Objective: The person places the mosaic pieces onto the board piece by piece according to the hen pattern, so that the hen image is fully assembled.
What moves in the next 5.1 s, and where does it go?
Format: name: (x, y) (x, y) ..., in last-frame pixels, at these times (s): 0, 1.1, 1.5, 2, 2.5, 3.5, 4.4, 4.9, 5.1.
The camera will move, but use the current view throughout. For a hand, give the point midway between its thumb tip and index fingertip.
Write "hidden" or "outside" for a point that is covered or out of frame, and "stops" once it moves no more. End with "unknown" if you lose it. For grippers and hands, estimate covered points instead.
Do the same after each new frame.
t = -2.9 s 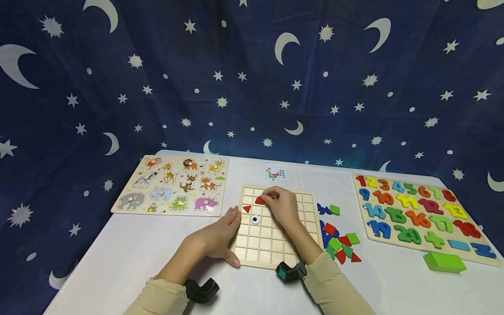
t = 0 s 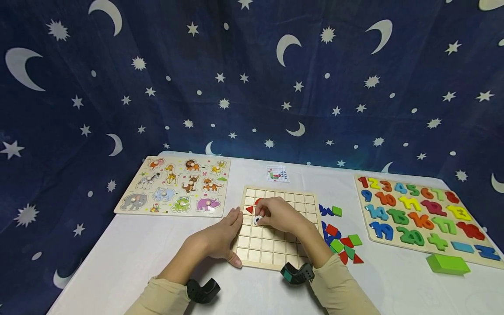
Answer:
white eye tile: (257, 220) (258, 210) stops
light green square tile: (337, 211) (337, 211) (337, 211) (337, 211) (338, 209) (261, 220) stops
right hand: (259, 222) (260, 213) (263, 207) (334, 204) (339, 213) (262, 222) (258, 224) (277, 214) (316, 219)

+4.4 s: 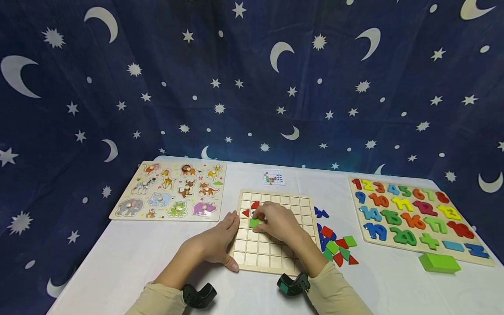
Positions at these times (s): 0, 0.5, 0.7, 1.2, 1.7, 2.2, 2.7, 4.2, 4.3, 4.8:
light green square tile: (350, 241) (350, 241) (350, 241) (350, 241) (350, 240) (353, 239) (346, 233) (253, 234) stops
right hand: (254, 227) (273, 216) (311, 221) (353, 244) (352, 244) (355, 244) (347, 237) (253, 237) stops

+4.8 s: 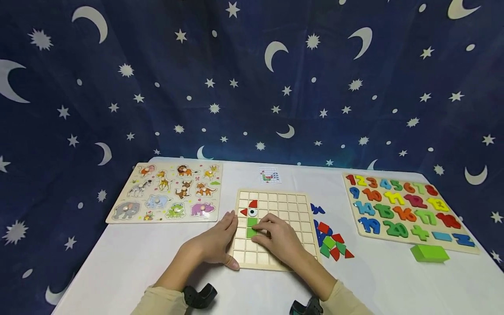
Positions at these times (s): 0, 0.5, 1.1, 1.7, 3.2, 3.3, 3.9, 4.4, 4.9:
dark green quarter-circle tile: (341, 249) (341, 249) (339, 243) (337, 228) (330, 212) (330, 213) (331, 207) (308, 205) (268, 226)
red quarter-circle tile: (338, 238) (338, 238) hidden hidden hidden hidden hidden hidden (346, 226)
right hand: (254, 234) (317, 220) (332, 222) (337, 224) (331, 215) (332, 217) (334, 209) (308, 206) (267, 228)

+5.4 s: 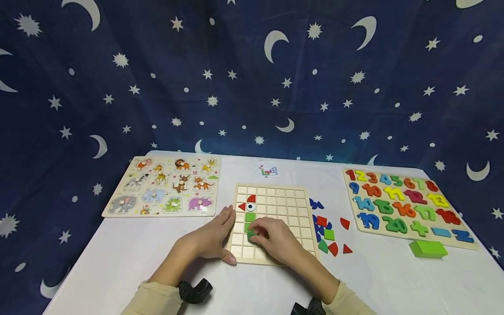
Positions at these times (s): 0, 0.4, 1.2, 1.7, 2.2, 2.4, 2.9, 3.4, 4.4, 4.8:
light green square tile: (329, 234) (329, 234) (329, 234) (329, 234) (329, 234) (329, 234) (328, 233) (328, 222) (314, 217) (263, 233)
right hand: (249, 237) (249, 239) (250, 240) (252, 240) (262, 231) (287, 219) (327, 225) (329, 225) (314, 220) (265, 233)

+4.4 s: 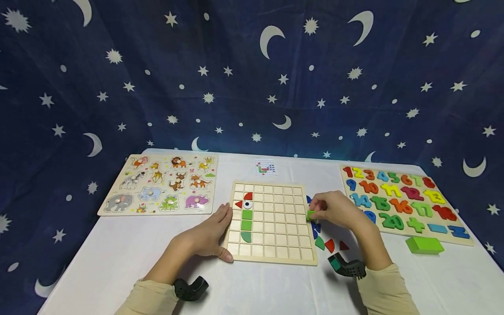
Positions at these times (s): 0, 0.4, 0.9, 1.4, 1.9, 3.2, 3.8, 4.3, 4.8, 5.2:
light green square tile: (311, 214) (260, 231) (257, 238) stops
dark green quarter-circle tile: (320, 243) (320, 243) (320, 243) (320, 243) (320, 243) hidden (316, 228) (278, 232) (269, 237) (269, 238)
right hand: (311, 218) (262, 231) (258, 237) (258, 239) (294, 216) (321, 239) (314, 237) (279, 233) (270, 238) (269, 240)

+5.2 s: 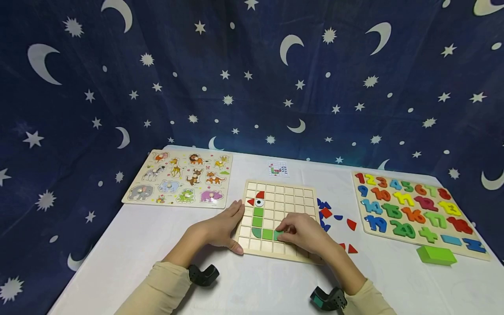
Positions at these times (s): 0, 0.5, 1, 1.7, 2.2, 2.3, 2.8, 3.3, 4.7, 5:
red triangle tile: (352, 249) (352, 249) (352, 249) (352, 249) (352, 249) (351, 249) (347, 242) (346, 236) (267, 243) (267, 245)
right hand: (278, 237) (276, 238) (282, 232) (338, 218) (350, 241) (352, 244) (350, 246) (349, 242) (270, 244) (269, 245)

